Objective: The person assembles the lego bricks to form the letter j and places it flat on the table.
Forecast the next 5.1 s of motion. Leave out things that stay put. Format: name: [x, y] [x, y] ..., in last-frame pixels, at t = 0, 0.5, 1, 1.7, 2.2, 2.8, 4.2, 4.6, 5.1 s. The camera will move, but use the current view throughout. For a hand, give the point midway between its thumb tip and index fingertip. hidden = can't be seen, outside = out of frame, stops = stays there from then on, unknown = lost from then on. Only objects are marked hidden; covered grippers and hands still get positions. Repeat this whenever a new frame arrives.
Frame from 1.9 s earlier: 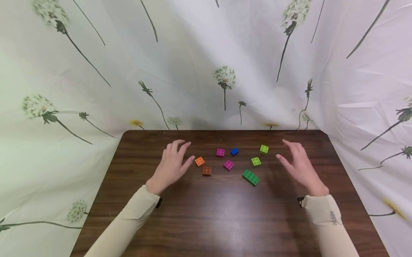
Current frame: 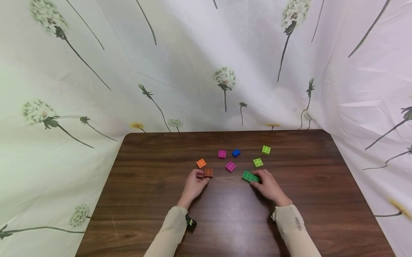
long dark green lego brick: [250, 177] [244, 178] [237, 179] [232, 182] stops
brown square lego brick: [209, 173] [209, 173] [209, 173] [209, 173] [210, 175] [210, 178] [214, 180] [218, 180] [220, 180]
left hand: [197, 176] [198, 174] [200, 174] [201, 172] [204, 174] [204, 179] [208, 180] [212, 179] [215, 179]
right hand: [243, 178] [237, 178] [229, 179] [225, 182] stops

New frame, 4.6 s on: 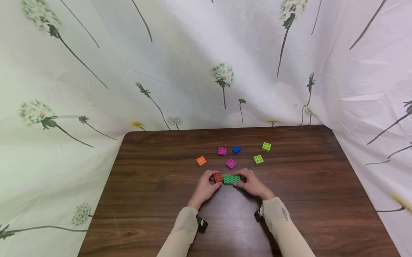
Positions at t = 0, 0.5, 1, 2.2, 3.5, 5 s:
right hand: [224, 179] [225, 179] [225, 179] [225, 179] [225, 180] [251, 158]

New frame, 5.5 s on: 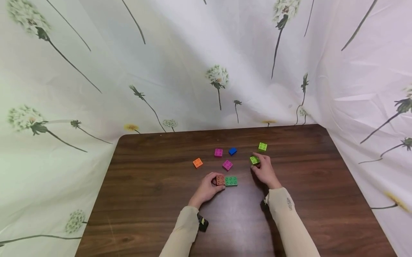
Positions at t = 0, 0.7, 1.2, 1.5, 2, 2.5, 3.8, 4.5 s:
lime green square lego brick: [254, 160] [254, 164] [255, 164] [255, 166] [252, 169] [243, 176] [237, 180] [237, 180]
right hand: [244, 160] [244, 164] [245, 164] [245, 166] [242, 170] [232, 177] [226, 180] [224, 181]

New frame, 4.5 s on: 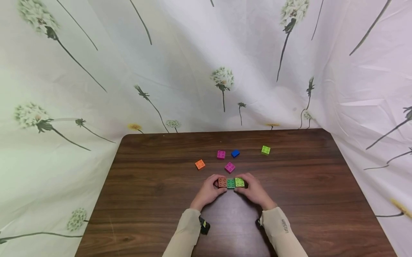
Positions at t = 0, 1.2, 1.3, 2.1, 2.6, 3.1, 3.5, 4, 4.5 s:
left hand: [217, 183] [218, 182] [216, 179] [189, 160] [191, 162] [194, 165] [196, 168] stops

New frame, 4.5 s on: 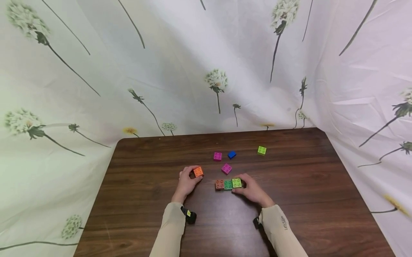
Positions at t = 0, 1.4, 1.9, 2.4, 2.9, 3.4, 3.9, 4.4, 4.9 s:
orange square lego brick: [198, 171] [209, 176] [216, 180] [218, 181] [224, 180] [233, 181] [236, 181] stops
left hand: [192, 172] [203, 176] [210, 181] [212, 182] [217, 180] [226, 182] [230, 182] stops

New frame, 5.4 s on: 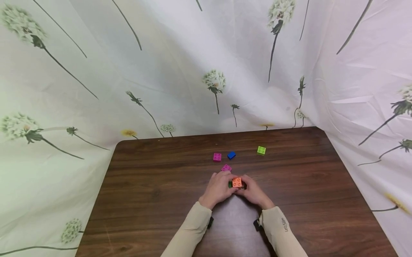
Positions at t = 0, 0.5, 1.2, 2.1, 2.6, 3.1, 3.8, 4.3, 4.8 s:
lime green square lego brick: [261, 150] [261, 150] [261, 150] [261, 150] [261, 150] [261, 150] [260, 152] [259, 156] [258, 158]
left hand: [229, 184] [229, 184] [228, 183] [217, 185] stops
right hand: [225, 186] [225, 186] [225, 186] [225, 187] [234, 179] [256, 156] [253, 152] [252, 156] [251, 158]

